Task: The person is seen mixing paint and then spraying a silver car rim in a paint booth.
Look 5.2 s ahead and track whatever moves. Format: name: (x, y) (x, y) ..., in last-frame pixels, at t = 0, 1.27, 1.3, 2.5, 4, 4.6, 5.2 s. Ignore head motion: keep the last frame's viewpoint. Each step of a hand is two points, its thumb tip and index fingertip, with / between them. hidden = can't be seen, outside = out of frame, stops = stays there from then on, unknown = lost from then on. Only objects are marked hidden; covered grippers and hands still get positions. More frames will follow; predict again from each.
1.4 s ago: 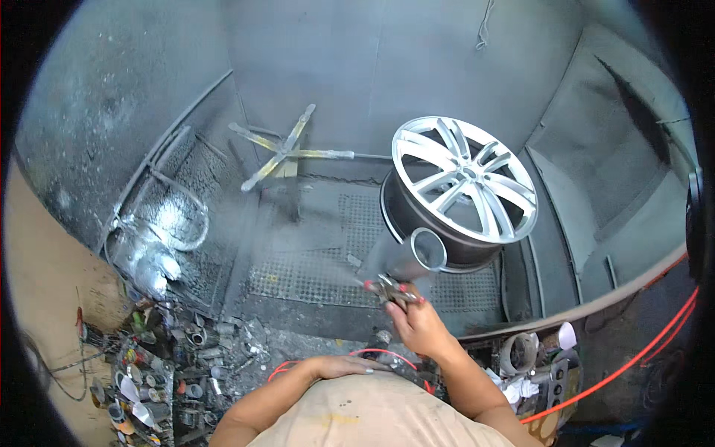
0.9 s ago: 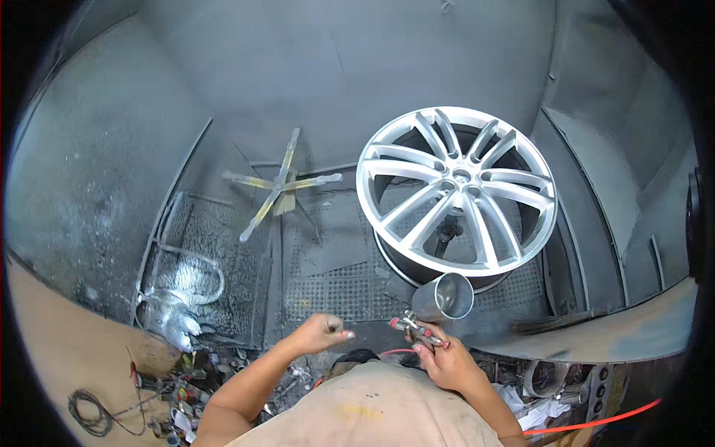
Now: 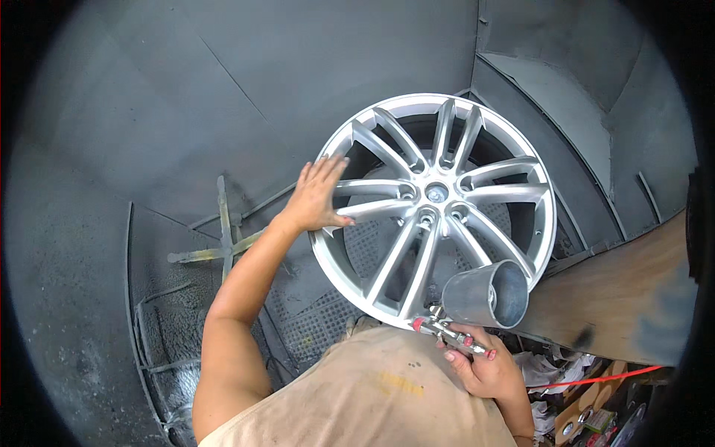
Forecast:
spray gun with metal cup: (458, 324) (398, 347) (398, 353) (392, 363) (391, 365) (396, 362) (402, 353)
red air hose: (598, 380) (626, 392) (628, 392) (636, 385) (643, 389) hidden hidden
left hand: (348, 222)/(344, 159) (315, 312)/(315, 311) (323, 326)/(323, 328) (395, 375)/(393, 372) (446, 390)/(447, 374) (440, 374)/(439, 369) (442, 367)/(443, 361)
right hand: (447, 355)/(450, 330) (411, 373)/(394, 350) (410, 380)/(392, 358) (409, 383)/(399, 372) (406, 391)/(379, 373) (408, 386)/(386, 369) (414, 378)/(394, 361)

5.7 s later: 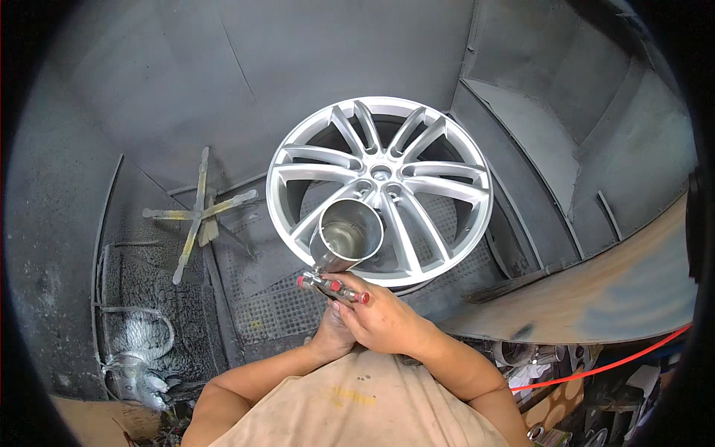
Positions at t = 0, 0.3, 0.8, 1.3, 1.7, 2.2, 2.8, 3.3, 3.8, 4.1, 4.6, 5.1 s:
silver alloy wheel rim: (381, 186) (381, 186) (381, 186) (352, 182) (330, 179) (352, 170) (350, 167) (351, 168) (350, 166) (350, 166) (350, 169) (354, 172)
spray gun with metal cup: (334, 275) (335, 280) (353, 279) (336, 164) (313, 154) (303, 163) (302, 165) (297, 165) (302, 169) (300, 164) (297, 168) (308, 171)
red air hose: (603, 369) (604, 365) (416, 347) (357, 245) (303, 193) (301, 179) (300, 194) (297, 187) (305, 198) (300, 192) (298, 195) (305, 203)
left hand: (371, 320)/(369, 306) (377, 321)/(380, 302) (367, 308)/(376, 293) (323, 286)/(328, 268) (294, 279)/(308, 265) (288, 280)/(302, 266) (289, 280)/(303, 267) (292, 283)/(306, 269) stops
right hand: (338, 309)/(323, 286) (342, 313)/(328, 290) (359, 314)/(343, 287) (338, 192)/(333, 179) (309, 172)/(310, 166) (297, 178)/(299, 176) (298, 181)/(302, 182) (293, 177)/(301, 180) (300, 182)/(307, 183) (299, 177)/(300, 176) (297, 182)/(297, 180) (303, 191)/(306, 187)

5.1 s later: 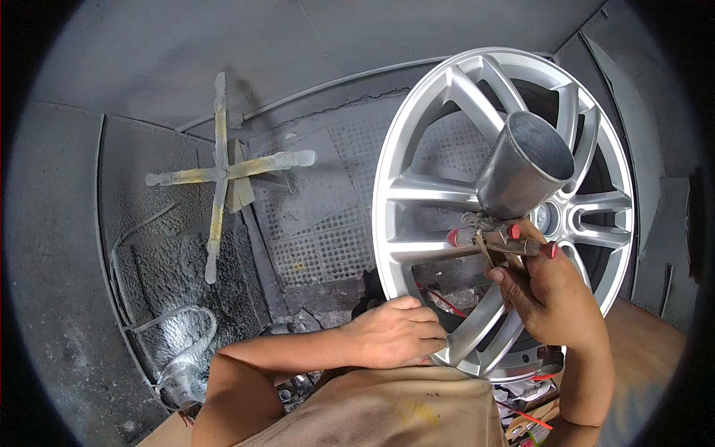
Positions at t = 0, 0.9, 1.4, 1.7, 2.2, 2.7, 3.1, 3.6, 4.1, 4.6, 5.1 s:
silver alloy wheel rim: (541, 212) (483, 202) (494, 204) (492, 206) (497, 205) (496, 208) (503, 213) (512, 221) (479, 219) (492, 207) (521, 177)
spray gun with metal cup: (504, 226) (517, 244) (528, 239) (523, 265) (529, 244) (522, 258) (522, 272) (535, 267) (513, 267) (526, 231) (536, 129)
red air hose: (536, 422) (536, 424) (531, 427) (533, 428) (529, 428) (526, 425) outside outside (527, 437) (535, 432) (591, 329)
left hand: (424, 361)/(444, 341) (425, 362)/(444, 342) (425, 362)/(444, 343) (427, 364)/(446, 344) (428, 365)/(444, 345) (428, 365)/(444, 345) (431, 363)/(447, 346) (435, 367)/(449, 349) (436, 371)/(450, 353) (430, 363)/(445, 344) (387, 303)/(410, 279)
right hand: (496, 282)/(498, 267) (506, 298)/(505, 274) (511, 292)/(511, 261) (506, 317)/(509, 291) (512, 300)/(507, 274) (505, 307)/(509, 266) (500, 320)/(509, 277) (513, 313)/(520, 277) (502, 320)/(500, 300) (519, 292)/(518, 271) (535, 175)/(541, 173)

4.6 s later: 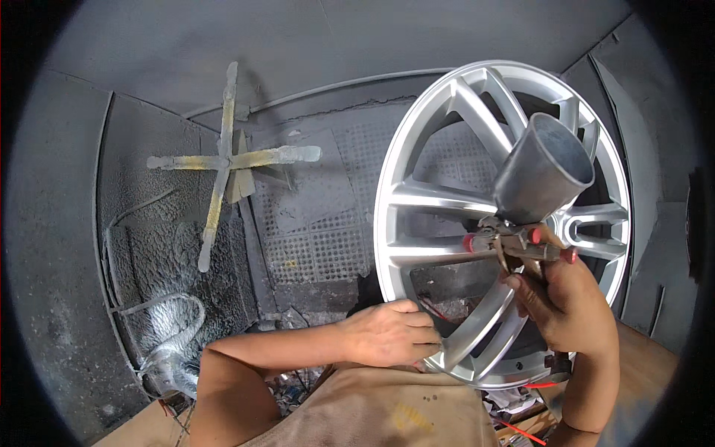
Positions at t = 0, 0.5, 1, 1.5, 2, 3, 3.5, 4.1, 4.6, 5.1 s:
silver alloy wheel rim: (487, 209) (516, 177) (493, 159) (490, 164) (484, 167) (537, 233) (542, 254) (500, 228) (549, 225) (544, 218)
spray gun with metal cup: (520, 231) (532, 135) (505, 128) (498, 129) (508, 126) (511, 377) (562, 292) (533, 250) (513, 237) (498, 231)
red air hose: (525, 434) (583, 326) (580, 308) (575, 312) (582, 306) (540, 401) (522, 427) outside (538, 431) (541, 429)
left hand: (418, 364)/(434, 346) (379, 299)/(403, 277) (374, 301)/(399, 280) (372, 305)/(399, 286) (374, 303)/(401, 285) (435, 356)/(445, 343) (389, 274)/(374, 247) (436, 330)/(429, 297) (434, 339)/(426, 296) (435, 343)/(424, 296)
right hand: (511, 291)/(510, 271) (529, 177)/(535, 176) (505, 169)/(523, 184) (501, 167)/(517, 179) (505, 172)/(522, 182) (491, 410)/(498, 382) (541, 333)/(544, 308) (522, 296)/(525, 272) (512, 278)/(507, 262) (500, 270)/(502, 254)

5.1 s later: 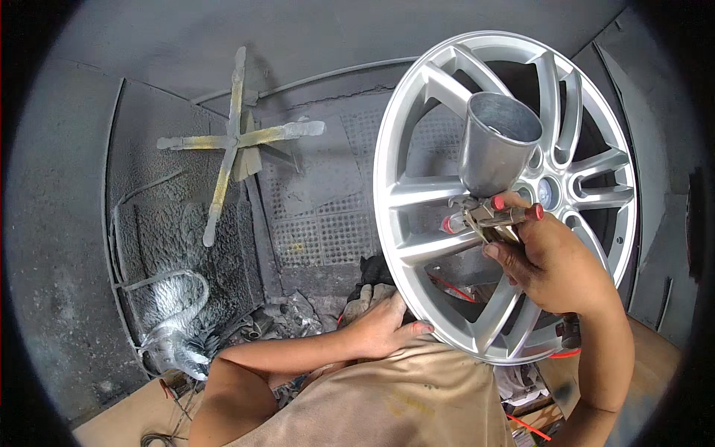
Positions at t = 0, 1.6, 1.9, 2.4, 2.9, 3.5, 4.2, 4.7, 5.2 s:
silver alloy wheel rim: (538, 190) (537, 192) (510, 192) (471, 193) (476, 193) (487, 196) (496, 196) (467, 190) (533, 186)
spray gun with metal cup: (492, 206) (499, 212) (509, 210) (507, 230) (514, 224) (513, 253) (525, 244) (505, 214) (503, 209)
right hand: (493, 247)/(496, 231) (501, 262)/(498, 237) (504, 263)/(501, 240) (503, 283)/(499, 266) (507, 278)/(505, 256) (495, 300)/(499, 265) (516, 291)/(515, 261) (506, 257)/(507, 252) (510, 257)/(508, 248)

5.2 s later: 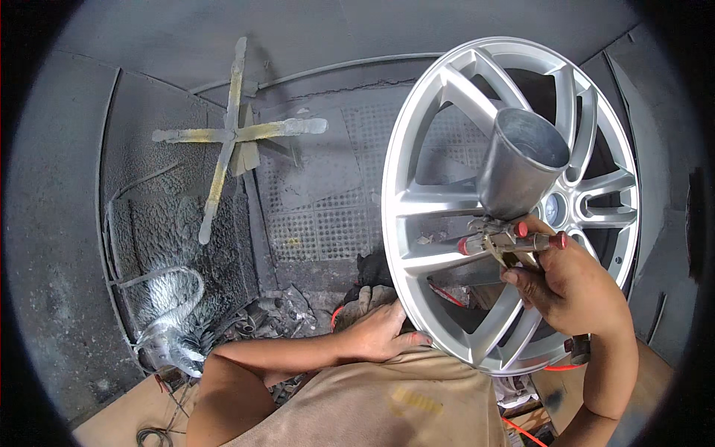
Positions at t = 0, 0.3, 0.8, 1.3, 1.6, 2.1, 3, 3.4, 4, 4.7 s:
silver alloy wheel rim: (545, 208) (494, 198) (547, 207) (546, 218) (550, 216) (550, 217) (500, 178) (490, 153) (496, 151) (481, 147)
spray gun with metal cup: (512, 227) (524, 219) (516, 233) (517, 253) (516, 252) (518, 242) (559, 358) (553, 355) (554, 348) (559, 334)
red air hose: (525, 432) (526, 433) (524, 440) (523, 442) (521, 445) (524, 436) (560, 434) (570, 432) (572, 435) (554, 421)
left hand: (425, 340)/(422, 286) (426, 340)/(421, 286) (424, 336)/(421, 288) (423, 332)/(421, 294) (426, 333)/(418, 289) (424, 334)/(418, 287) (328, 98)/(333, 103) (319, 104)/(350, 108) (331, 115)/(337, 105) (328, 71)/(337, 75)
right hand: (515, 276)/(513, 267) (525, 271)/(525, 252) (513, 285)/(516, 257) (509, 308)/(513, 307) (508, 302)/(508, 277) (514, 293)/(515, 282) (535, 370)/(544, 356) (530, 366)/(540, 352) (530, 362)/(544, 343) (541, 335)/(557, 327)

